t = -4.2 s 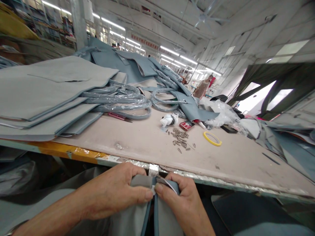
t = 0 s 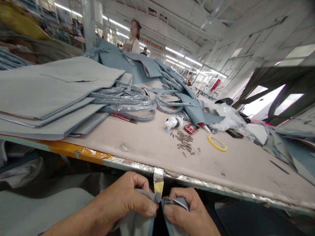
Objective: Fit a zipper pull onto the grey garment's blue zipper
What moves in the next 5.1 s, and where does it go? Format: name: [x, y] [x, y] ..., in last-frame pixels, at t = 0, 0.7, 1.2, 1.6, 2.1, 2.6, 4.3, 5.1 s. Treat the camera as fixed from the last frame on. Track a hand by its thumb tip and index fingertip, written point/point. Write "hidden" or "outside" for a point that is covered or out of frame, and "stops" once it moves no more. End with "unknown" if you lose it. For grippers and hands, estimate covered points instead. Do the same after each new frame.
grey garment with blue zipper: [143, 224] [143, 223] [142, 224] [141, 223] [141, 224] [141, 223] outside [146, 218]
left hand: [155, 213]/[146, 205] [155, 212]/[146, 203] [156, 211]/[147, 203] [155, 209]/[146, 202] [155, 210]/[146, 203] [156, 210]/[146, 203] [159, 203]/[151, 197] [158, 195]/[146, 199]

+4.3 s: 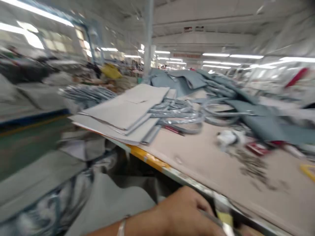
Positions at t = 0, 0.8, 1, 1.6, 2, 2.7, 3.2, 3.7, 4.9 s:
grey garment with blue zipper: [121, 206] outside outside outside outside outside outside outside outside
left hand: outside/[215, 226] [229, 229]/[209, 225] [227, 229]/[208, 227] [225, 229]/[204, 226] [229, 228]/[210, 227] [229, 221]/[207, 217] outside/[210, 229] outside/[210, 226] unknown

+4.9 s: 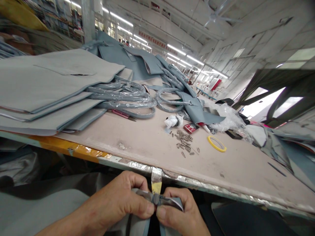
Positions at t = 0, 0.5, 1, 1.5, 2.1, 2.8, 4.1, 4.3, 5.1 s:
right hand: [154, 211]/[169, 216] [158, 207]/[167, 210] [156, 208]/[168, 214] [157, 209]/[170, 214] [158, 208]/[169, 212] [157, 202]/[167, 209] [163, 190]/[163, 203] [165, 169]/[165, 183] [205, 148]/[199, 140]

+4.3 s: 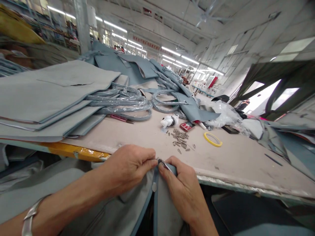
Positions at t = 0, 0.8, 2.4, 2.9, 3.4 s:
grey garment with blue zipper: [135, 208] [138, 209] [151, 117] [181, 113] hidden
left hand: [158, 162]/[144, 172] [184, 112]/[174, 114] unknown
right hand: [160, 163]/[162, 176] [192, 142]/[189, 136] outside unknown

